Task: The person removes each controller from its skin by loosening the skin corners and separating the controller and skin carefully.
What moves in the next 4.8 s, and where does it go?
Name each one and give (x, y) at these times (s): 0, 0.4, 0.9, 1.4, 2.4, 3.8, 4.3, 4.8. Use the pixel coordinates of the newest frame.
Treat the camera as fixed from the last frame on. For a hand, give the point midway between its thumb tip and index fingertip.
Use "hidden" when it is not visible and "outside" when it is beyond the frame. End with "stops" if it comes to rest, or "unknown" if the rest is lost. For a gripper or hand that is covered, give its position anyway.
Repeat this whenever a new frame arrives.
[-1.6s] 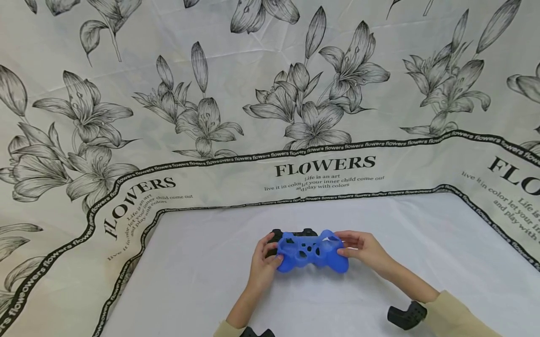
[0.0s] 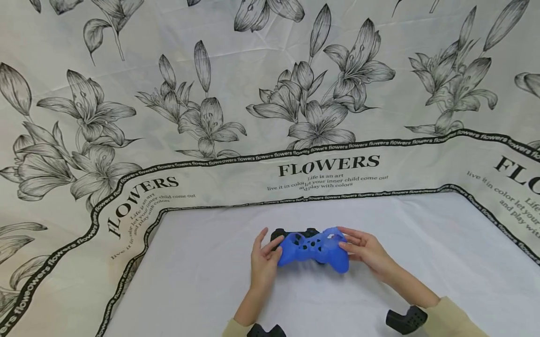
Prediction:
blue silicone controller skin: (313, 248) (318, 249) (322, 260) (321, 257) (338, 255) (373, 238) (372, 235) (373, 242)
left hand: (281, 237) (293, 246) (305, 260) (304, 252) (319, 255) (351, 237) (351, 232) (353, 237)
right hand: (346, 235) (352, 238) (352, 244) (354, 252) (371, 246) (407, 232) (405, 228) (404, 232)

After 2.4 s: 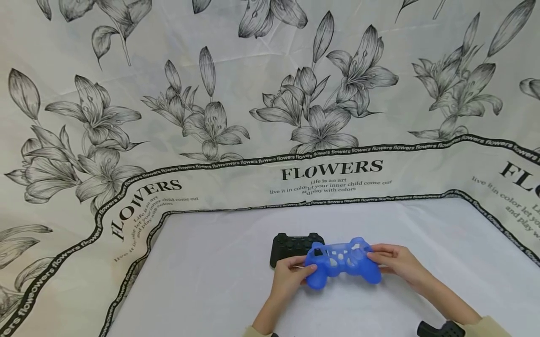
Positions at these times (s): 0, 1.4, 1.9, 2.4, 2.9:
blue silicone controller skin: (341, 260) (376, 243) (375, 240) (376, 247) (375, 249)
left hand: (322, 260) (354, 242) (353, 237) (356, 242) (353, 244)
right hand: (375, 251) (411, 237) (409, 233) (408, 237) (406, 239)

